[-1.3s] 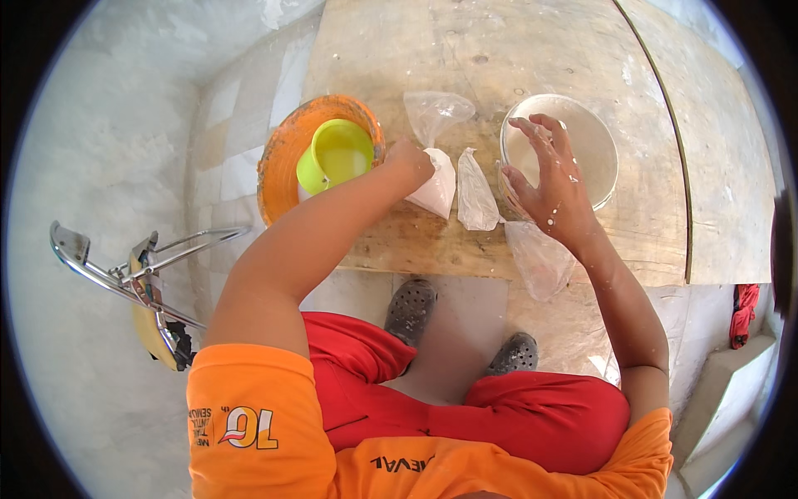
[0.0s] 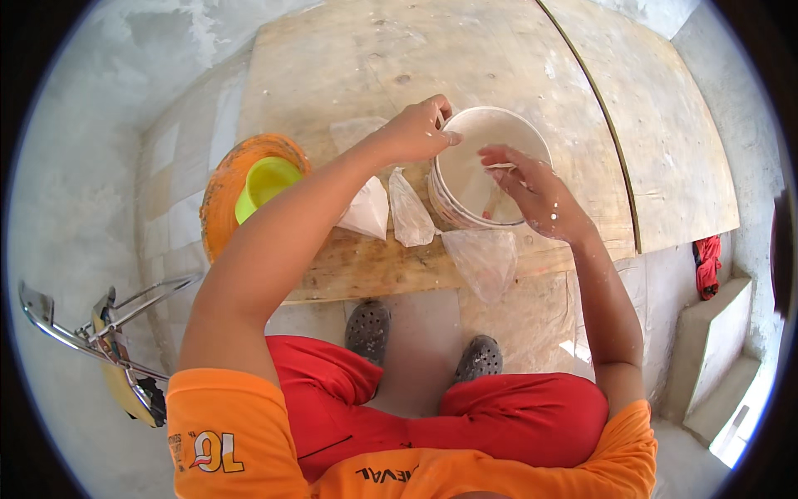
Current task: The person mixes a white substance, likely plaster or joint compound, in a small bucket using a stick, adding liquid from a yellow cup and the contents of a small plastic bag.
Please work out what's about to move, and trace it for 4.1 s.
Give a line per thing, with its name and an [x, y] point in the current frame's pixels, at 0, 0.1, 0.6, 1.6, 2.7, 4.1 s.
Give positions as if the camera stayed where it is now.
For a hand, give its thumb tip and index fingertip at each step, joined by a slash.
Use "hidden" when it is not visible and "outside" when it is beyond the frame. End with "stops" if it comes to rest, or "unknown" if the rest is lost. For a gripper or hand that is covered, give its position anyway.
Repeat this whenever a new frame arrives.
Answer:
white plastic bucket: [490, 168] [501, 177] [490, 171] [490, 171] [496, 175] [545, 201]
mixing stick: [493, 202] [493, 202] hidden hidden hidden [552, 179]
left hand: [464, 139]/[448, 122] [479, 147]/[460, 130] [334, 201]/[336, 190] [340, 200]/[343, 195] [474, 121]/[470, 116] [526, 156]/[551, 132]
right hand: [503, 171]/[485, 154] [496, 190]/[471, 175] [473, 193]/[457, 178] [468, 196]/[459, 181] [495, 184]/[473, 162] [535, 189]/[537, 194]

